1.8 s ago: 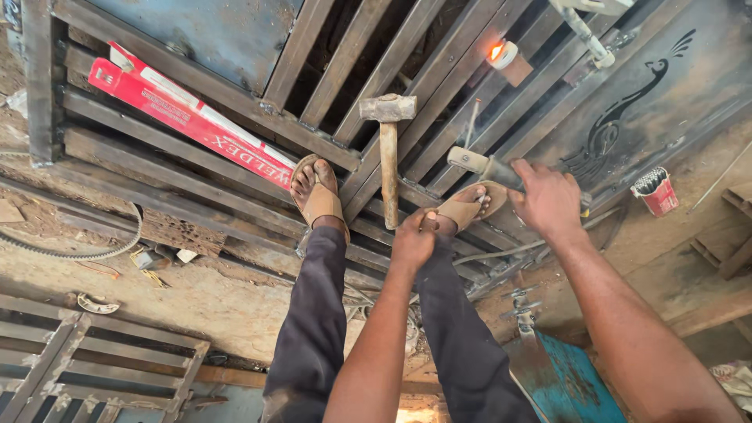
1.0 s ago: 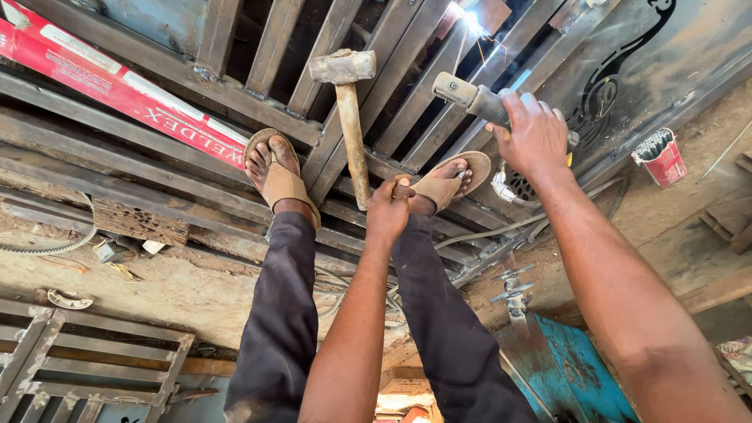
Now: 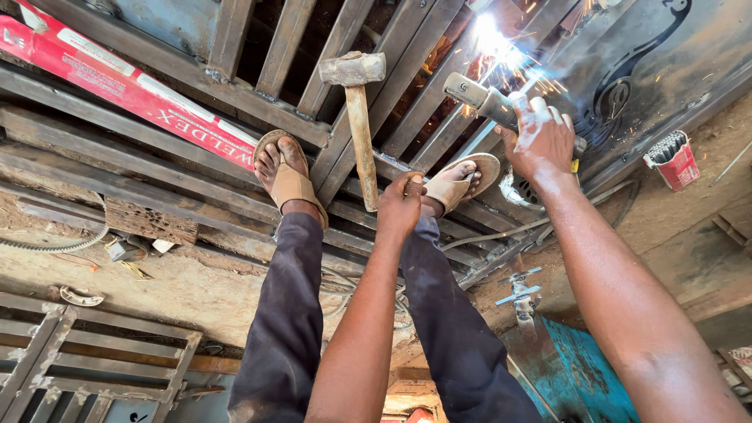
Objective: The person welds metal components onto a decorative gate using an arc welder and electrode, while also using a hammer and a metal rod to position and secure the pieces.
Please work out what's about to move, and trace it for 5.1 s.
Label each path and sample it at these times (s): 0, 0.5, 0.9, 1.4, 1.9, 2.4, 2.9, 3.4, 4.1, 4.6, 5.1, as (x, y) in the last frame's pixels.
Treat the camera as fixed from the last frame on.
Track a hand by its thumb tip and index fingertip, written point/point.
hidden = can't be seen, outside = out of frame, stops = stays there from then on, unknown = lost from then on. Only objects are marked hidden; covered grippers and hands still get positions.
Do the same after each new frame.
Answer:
welding electrode holder with clamped stub: (496, 107) (498, 108) (498, 106) (499, 106) (501, 108) (504, 114) (555, 65) (566, 43) (573, 64) (568, 61) (560, 59)
left hand: (417, 179)/(419, 174) (418, 179)/(419, 175) (418, 180)/(419, 176) (416, 181)/(416, 177) (415, 181)/(416, 177) (414, 180)/(414, 176) (412, 185)/(409, 182) (490, 155)/(483, 135) (549, 124)/(531, 93) (543, 126)/(520, 95) (547, 124)/(525, 96)
right hand: (500, 131)/(514, 102) (501, 131)/(517, 100) (502, 130)/(520, 97) (505, 132)/(520, 102) (504, 133)/(525, 106) (504, 141)/(531, 109) (531, 93)/(566, 66) (536, 76)/(555, 53) (543, 89)/(559, 59) (543, 92)/(560, 60) (533, 92)/(555, 63)

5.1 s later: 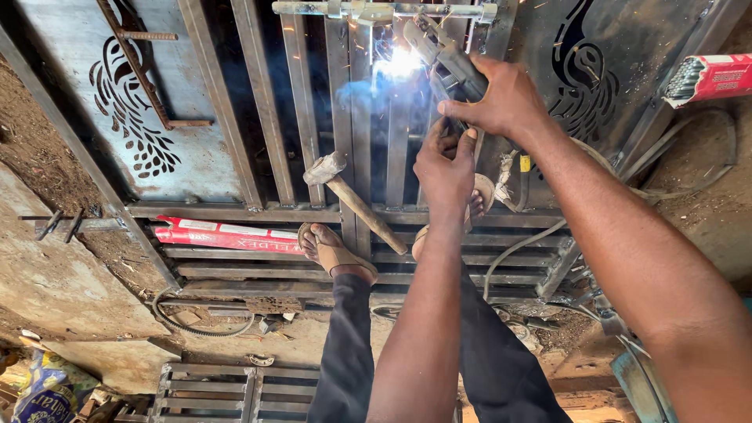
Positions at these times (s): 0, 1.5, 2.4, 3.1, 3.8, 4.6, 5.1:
welding electrode holder with clamped stub: (455, 71) (459, 71) (504, 94) (418, 206) (356, 196) (345, 181) (358, 188)
left hand: (474, 131)/(446, 116) (478, 134)/(449, 118) (499, 183)/(480, 161) (386, 280)/(377, 258) (136, 215)/(131, 209) (138, 224)/(137, 227) (132, 239)/(133, 237)
right hand: (446, 113)/(463, 68) (450, 111)/(467, 71) (479, 148)/(517, 94) (413, 253)/(430, 195) (348, 241)/(364, 185) (345, 224)/(361, 164) (356, 228)/(376, 174)

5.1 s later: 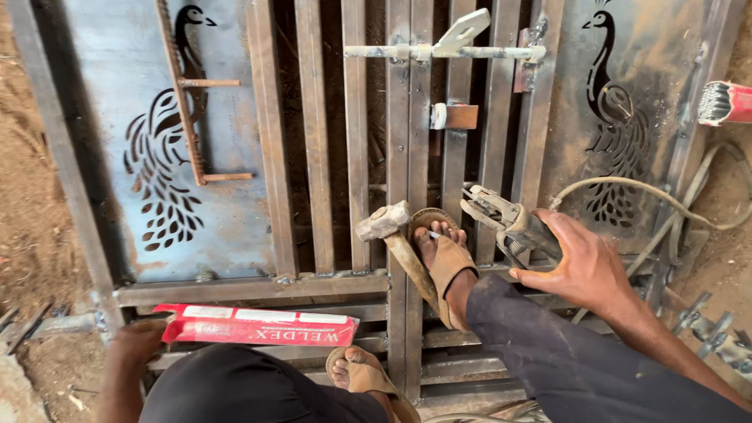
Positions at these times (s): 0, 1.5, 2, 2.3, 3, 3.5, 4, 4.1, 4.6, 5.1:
welding electrode holder with clamped stub: (517, 228) (510, 233) (572, 208) (582, 210) (547, 203) (550, 215) (613, 273) (642, 287) outside outside
long thin welding electrode: hidden hidden hidden (300, 99) (390, 145) (333, 138) hidden hidden hidden hidden
left hand: (172, 317)/(170, 317) (80, 231)/(76, 234) (64, 168)/(68, 167) (97, 110)/(115, 109) (289, 146)/(305, 144) (259, 135)/(263, 134) (225, 134)/(229, 129) (231, 132)/(235, 127) (252, 153)/(257, 144) (337, 143)/(347, 131)
right hand: (516, 275)/(541, 210) (511, 276)/(534, 214) (588, 246)/(560, 202) (596, 246)/(565, 202) (559, 249)/(547, 194) (554, 260)/(546, 216) (584, 319)/(624, 272) (607, 332)/(647, 292) outside outside

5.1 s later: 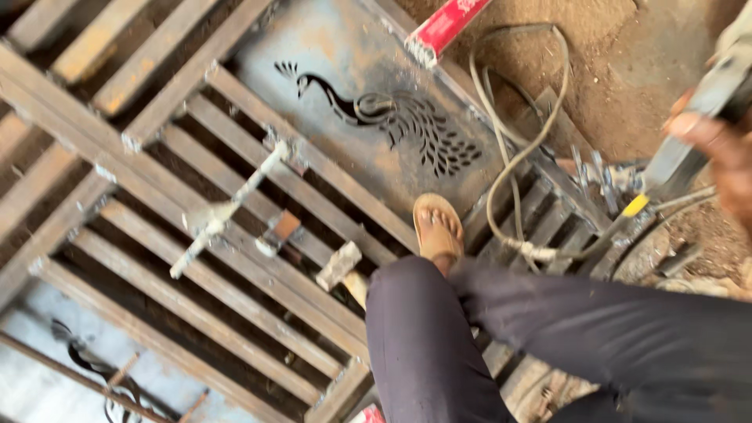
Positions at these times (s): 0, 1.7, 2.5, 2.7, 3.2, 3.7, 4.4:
welding electrode holder with clamped stub: (711, 108) (517, 165) (524, 142) (519, 150) (539, 180) (539, 164) (538, 170)
long thin welding electrode: hidden hidden (349, 21) (339, 28) (313, 46) outside outside
left hand: (233, 346)/(230, 334) outside (341, 57)/(338, 62) (341, 61)/(340, 68) (328, 85)/(334, 102) (315, 40)/(315, 62) (325, 40)/(329, 50)
right hand: (678, 128)/(692, 117) (516, 174)/(528, 157) (513, 168)/(519, 149) (509, 176)/(517, 161) (526, 199)/(530, 182) (526, 180)/(529, 165) (523, 188)/(525, 174)

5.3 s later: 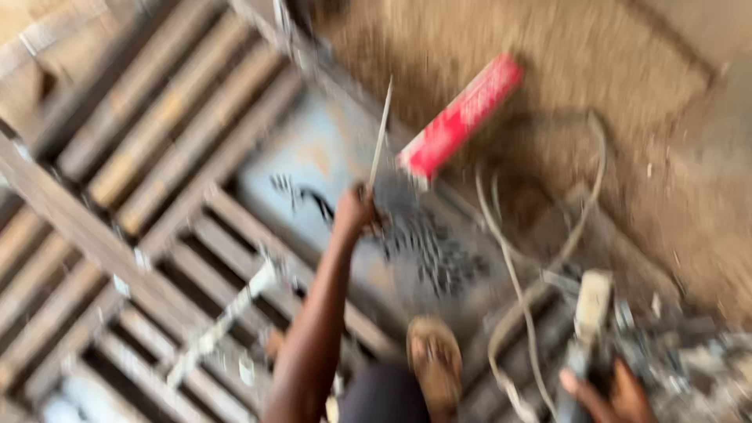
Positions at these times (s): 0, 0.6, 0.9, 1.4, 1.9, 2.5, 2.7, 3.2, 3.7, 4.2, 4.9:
welding electrode holder with clamped stub: (587, 343) (571, 325) (578, 376) (598, 373) (583, 359) (568, 330) (571, 367) (561, 341) (575, 350) (569, 358) (581, 357)
long thin welding electrode: (381, 141) (343, 45) (369, 179) (355, 154) (391, 178) (374, 77) (388, 177) (378, 155) (357, 129) (386, 76) (378, 171)
left hand: (364, 181)/(366, 185) (329, 169)/(337, 177) (359, 201)/(354, 203) (350, 214)/(355, 209) (381, 226)/(379, 228) (373, 190)/(376, 191) (380, 206)/(378, 211) (379, 215)/(378, 216) (340, 212)/(342, 206) (352, 196)/(351, 190) (366, 211)/(364, 225)
right hand: (570, 375)/(582, 350) (562, 360)/(568, 329) (554, 371)/(562, 344) (584, 403)/(593, 371) (582, 402)/(592, 365) (530, 352)/(590, 305) (522, 360)/(585, 325) (523, 353)/(571, 317) (533, 359)/(590, 319) (533, 370)/(580, 329) (545, 371)/(592, 325)

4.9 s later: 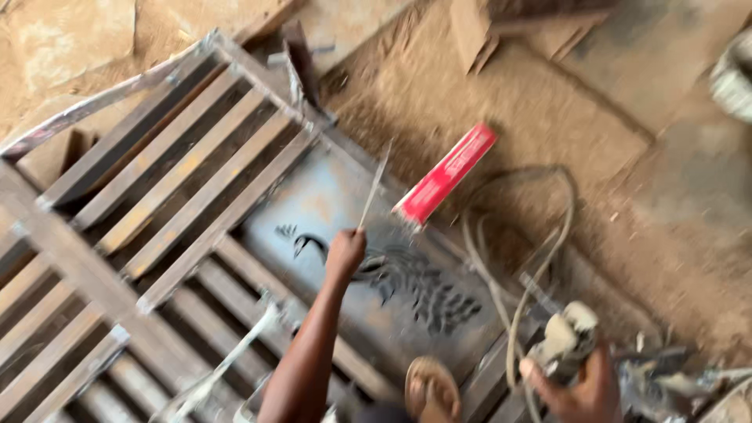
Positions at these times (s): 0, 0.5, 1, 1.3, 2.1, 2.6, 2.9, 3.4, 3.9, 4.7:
welding electrode holder with clamped stub: (564, 345) (572, 341) (569, 348) (579, 359) (569, 342) (564, 334) (565, 337) (564, 348) (582, 391) (613, 422)
long thin welding electrode: (375, 190) (372, 198) (370, 177) (388, 127) (356, 187) (383, 191) (385, 200) (388, 226) (370, 267) outside
left hand: (364, 226)/(361, 241) (363, 228)/(361, 236) (371, 227)/(371, 238) (371, 194)/(374, 205) (358, 223)/(366, 232) (367, 225)/(365, 234) (378, 247)/(382, 254) (380, 262)/(381, 271) (382, 341)/(388, 340) outside
right hand: (533, 360)/(572, 316) (538, 364)/(573, 321) (535, 372)/(569, 326) (548, 378)/(580, 327) (541, 365)/(572, 313) (537, 354)/(567, 311) (540, 363)/(567, 313) (538, 370)/(564, 328) outside/(575, 382) outside

